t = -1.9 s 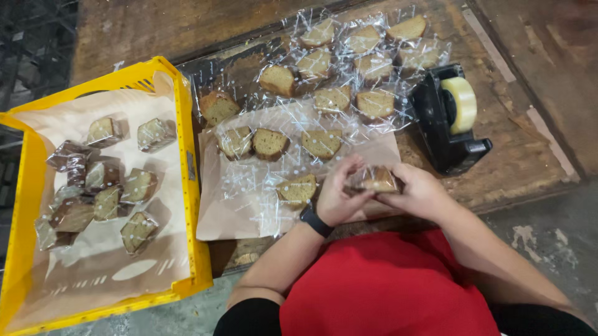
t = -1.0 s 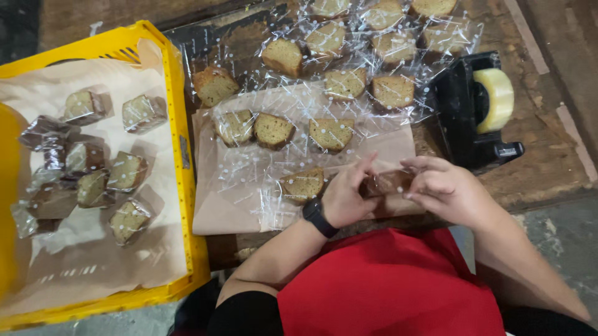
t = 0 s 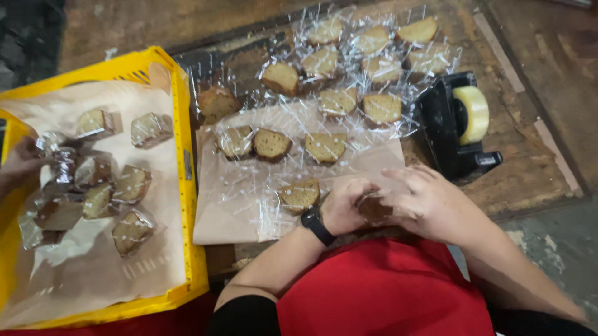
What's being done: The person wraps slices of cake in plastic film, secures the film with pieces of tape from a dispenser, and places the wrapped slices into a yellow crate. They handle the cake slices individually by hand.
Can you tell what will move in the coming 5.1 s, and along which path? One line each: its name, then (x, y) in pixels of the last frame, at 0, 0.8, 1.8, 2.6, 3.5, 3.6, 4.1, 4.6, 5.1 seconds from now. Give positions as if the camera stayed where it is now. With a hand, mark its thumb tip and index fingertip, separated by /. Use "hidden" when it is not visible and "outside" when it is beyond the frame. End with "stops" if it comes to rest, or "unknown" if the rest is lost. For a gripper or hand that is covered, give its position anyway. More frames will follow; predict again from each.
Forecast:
cake slice in clear plastic film: (376, 207) (384, 203) (380, 201) (378, 199) (375, 193) (380, 182) (386, 177) (385, 184) (387, 184)
left hand: (381, 215)/(381, 194) (386, 211)/(382, 185) (384, 211)/(372, 166) (382, 213)/(377, 182) (375, 207)/(366, 161) (374, 202)/(358, 163) (377, 193)/(372, 176) (383, 193)/(386, 182) (382, 184)/(384, 175)
right hand: (394, 226)/(392, 203) (398, 218)/(403, 206) (395, 221)/(397, 211) (513, 185)/(512, 153) (384, 207)/(376, 177) (389, 194)/(391, 167) (396, 192)/(405, 176) (392, 193)/(395, 183) (395, 177)/(396, 174)

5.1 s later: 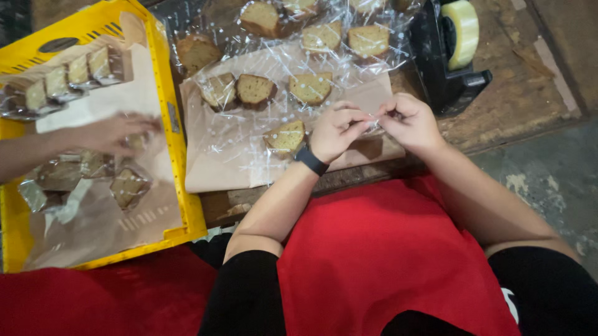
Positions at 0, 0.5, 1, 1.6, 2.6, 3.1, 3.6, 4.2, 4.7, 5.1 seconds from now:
cake slice in clear plastic film: (374, 125) (363, 116) (365, 114) (372, 126) (363, 105) (360, 108) (364, 106) (360, 102) stops
left hand: (369, 125)/(370, 115) (371, 137)/(370, 131) (368, 138)/(373, 129) (372, 140)/(372, 133) (366, 137)/(362, 110) (364, 137)/(361, 112) stops
right hand: (382, 119)/(383, 115) (498, 73)/(495, 69) (480, 111)/(475, 112) (385, 135)/(395, 135) (374, 140)/(382, 135) (373, 141)/(383, 136) stops

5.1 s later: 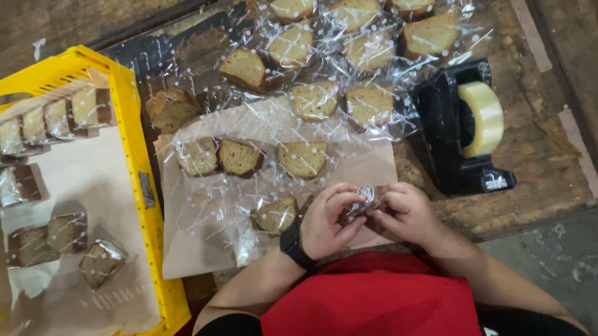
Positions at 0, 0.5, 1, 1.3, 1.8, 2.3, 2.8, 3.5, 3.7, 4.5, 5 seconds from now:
cake slice in clear plastic film: (362, 203) (360, 203) (365, 202) (352, 239) (62, 185) stops
left hand: (361, 220)/(360, 197) (361, 219)/(359, 197) (360, 217)/(360, 198) (340, 226)/(337, 203) (108, 212)/(41, 240) (191, 183)/(126, 186) (200, 181)/(135, 181) (200, 180)/(141, 177) (203, 178)/(143, 174) (203, 179)/(144, 173) (204, 183)/(145, 179)
right hand: (372, 214)/(384, 209) (371, 216)/(383, 210) (372, 214)/(383, 210) (393, 198)/(393, 202) (387, 197)/(392, 204) (384, 200)/(390, 205) (382, 201)/(387, 205) (375, 205)/(381, 209) (374, 205)/(381, 210) (375, 207)/(381, 208) (379, 203)/(384, 208)

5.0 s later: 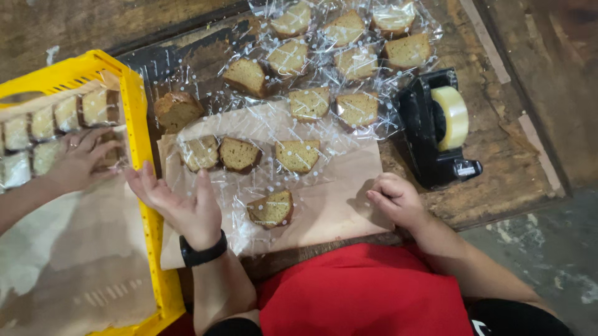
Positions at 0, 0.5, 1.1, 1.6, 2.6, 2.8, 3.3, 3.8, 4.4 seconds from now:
cake slice in clear plastic film: (297, 155) (297, 155) (297, 155) (297, 155) (297, 155) (297, 155) (301, 168) (332, 193) (331, 196)
left hand: (205, 176)/(149, 170) (212, 178)/(161, 169) (217, 174)/(166, 165) (228, 177)/(176, 164) (278, 222)/(276, 193) (294, 220)/(290, 190) (296, 214)/(284, 180) (314, 218)/(293, 186) (310, 224)/(284, 187)
right hand: (370, 195)/(374, 200) (368, 199)/(376, 201) (367, 201)/(373, 203) (365, 201)/(371, 203) (326, 192)/(330, 162) (327, 189)/(326, 157) (336, 197)/(329, 167) (371, 222)/(362, 182) (367, 216)/(372, 172)

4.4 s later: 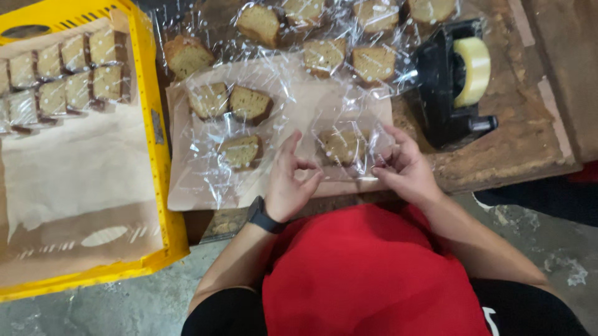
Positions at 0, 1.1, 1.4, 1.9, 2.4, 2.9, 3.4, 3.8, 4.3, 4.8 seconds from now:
cake slice in clear plastic film: (343, 146) (336, 149) (334, 150) (345, 155) (340, 151) (342, 149) (351, 160) (355, 162) (354, 175) (351, 171)
left hand: (319, 174)/(296, 132) (314, 223)/(313, 219) (309, 222)/(312, 218) (316, 187)/(317, 185) (310, 129)/(307, 130) (314, 134)/(308, 119) (356, 178)/(348, 144) (359, 184)/(350, 152) (354, 192)/(358, 166) (349, 184)/(367, 159)
right hand: (376, 172)/(386, 127) (342, 170)/(333, 122) (342, 164)/(329, 121) (361, 191)/(359, 175) (361, 118)/(361, 117) (355, 122)/(363, 118) (354, 128)/(349, 114) (349, 121)/(349, 112) (355, 117)/(358, 111) (353, 115)/(356, 108)

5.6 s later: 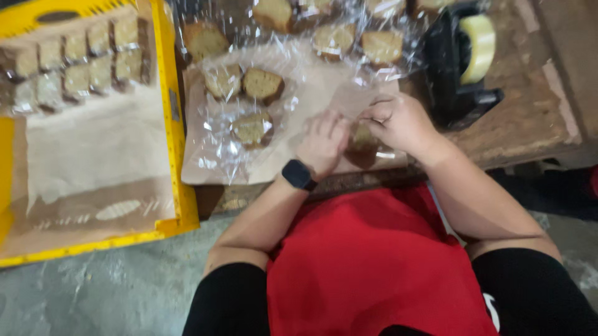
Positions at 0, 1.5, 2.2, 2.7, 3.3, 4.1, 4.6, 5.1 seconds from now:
left hand: (349, 131)/(350, 118) (339, 157)/(354, 145) (339, 155)/(356, 142) (351, 124)/(343, 120) (355, 137)/(346, 120) (365, 130)/(364, 117) (362, 145)/(368, 140) (366, 144)/(375, 136)
right hand: (368, 123)/(364, 118) (510, 92)/(508, 93) (365, 142)/(387, 144) (369, 143)/(368, 140) (376, 140)/(387, 117) (380, 130)/(382, 117) (467, 95)/(459, 87) (503, 88)/(498, 87)

